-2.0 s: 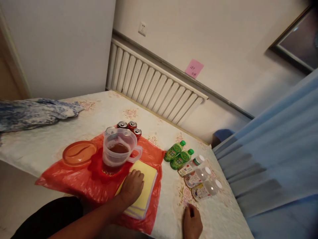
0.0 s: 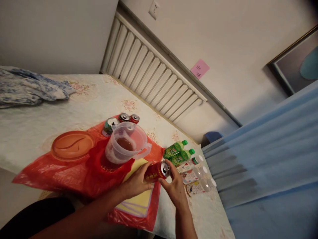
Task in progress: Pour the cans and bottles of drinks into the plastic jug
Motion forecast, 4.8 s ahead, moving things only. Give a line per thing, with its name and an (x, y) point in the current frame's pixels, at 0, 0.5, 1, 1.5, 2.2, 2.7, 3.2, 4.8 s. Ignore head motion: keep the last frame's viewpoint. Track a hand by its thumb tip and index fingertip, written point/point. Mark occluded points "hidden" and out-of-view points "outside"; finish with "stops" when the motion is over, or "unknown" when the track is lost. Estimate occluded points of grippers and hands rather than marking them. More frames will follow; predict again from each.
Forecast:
red drink can: (157, 172) (151, 179) (148, 180) (145, 186) (140, 186) (136, 165) hidden (130, 153)
clear plastic jug: (124, 145) (124, 145) (124, 145) (124, 145) (133, 139) (165, 145) (168, 165) (162, 162)
left hand: (151, 185)/(152, 163) (145, 194)/(154, 174) (141, 196)/(150, 177) (136, 204)/(148, 181) (129, 207)/(144, 179) (129, 180)/(140, 157) unknown
right hand: (159, 178)/(165, 160) (151, 189)/(155, 166) (146, 192)/(151, 167) (158, 151)/(154, 147) (157, 133)/(158, 143) (192, 133)/(195, 147) (193, 147)/(200, 162) (180, 143)/(188, 153)

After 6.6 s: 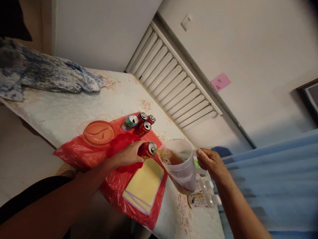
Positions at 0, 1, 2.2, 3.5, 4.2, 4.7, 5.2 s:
red drink can: (148, 150) (147, 150) (147, 150) (132, 127) (121, 126) (117, 159) (166, 208)
clear plastic jug: (179, 165) (179, 165) (173, 164) (160, 141) (144, 142) stops
left hand: (143, 158)/(150, 145) (142, 158)/(148, 147) (143, 159)/(150, 145) (135, 136)/(130, 121) (127, 134)/(117, 121) (125, 170)/(113, 148) (173, 233)/(164, 188)
right hand: (197, 150)/(203, 162) (195, 150)/(202, 162) (194, 153)/(198, 165) (187, 140)/(187, 149) (167, 147)/(162, 155) unknown

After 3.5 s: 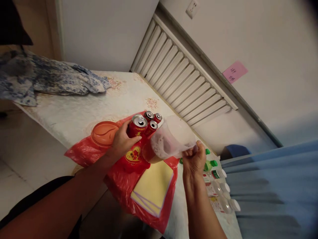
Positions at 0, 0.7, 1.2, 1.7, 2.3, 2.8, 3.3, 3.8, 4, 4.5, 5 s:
red drink can: (137, 126) (126, 126) (121, 161) (175, 216) outside (192, 234) (197, 215) (197, 191) (193, 179) (185, 166) (184, 164)
clear plastic jug: (166, 141) (150, 142) stops
left hand: (140, 136)/(135, 120) (132, 134)/(121, 120) (130, 173)/(117, 149) outside/(173, 193) outside/(191, 215) outside/(186, 206) (166, 193)/(168, 185) (160, 179)/(162, 174) (160, 178)/(161, 173) (159, 177)/(160, 172) (159, 177)/(159, 172)
right hand: (197, 140)/(197, 149) (175, 146)/(170, 155) unknown

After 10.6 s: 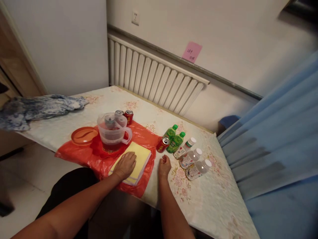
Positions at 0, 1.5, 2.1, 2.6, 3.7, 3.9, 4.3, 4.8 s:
left hand: (135, 161)/(137, 158) (140, 157)/(138, 148) (139, 157)/(139, 150) (137, 160)/(138, 153) (134, 163)/(135, 155) stops
right hand: (162, 159)/(163, 155) (154, 165)/(155, 162) stops

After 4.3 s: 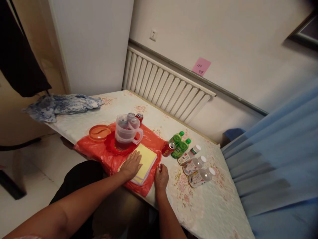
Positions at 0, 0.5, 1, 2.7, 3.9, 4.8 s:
clear plastic jug: (126, 132) (126, 132) (126, 132) (126, 132) (126, 132) (131, 118)
red drink can: hidden hidden hidden hidden (135, 157) (126, 147)
left hand: (141, 164)/(142, 156) (140, 163)/(141, 156) (144, 159)/(147, 159) (142, 161)/(145, 159) (127, 167)/(138, 153) (119, 156)/(130, 143)
right hand: (159, 167)/(160, 165) (161, 168)/(161, 164) (157, 147)/(158, 145) unknown

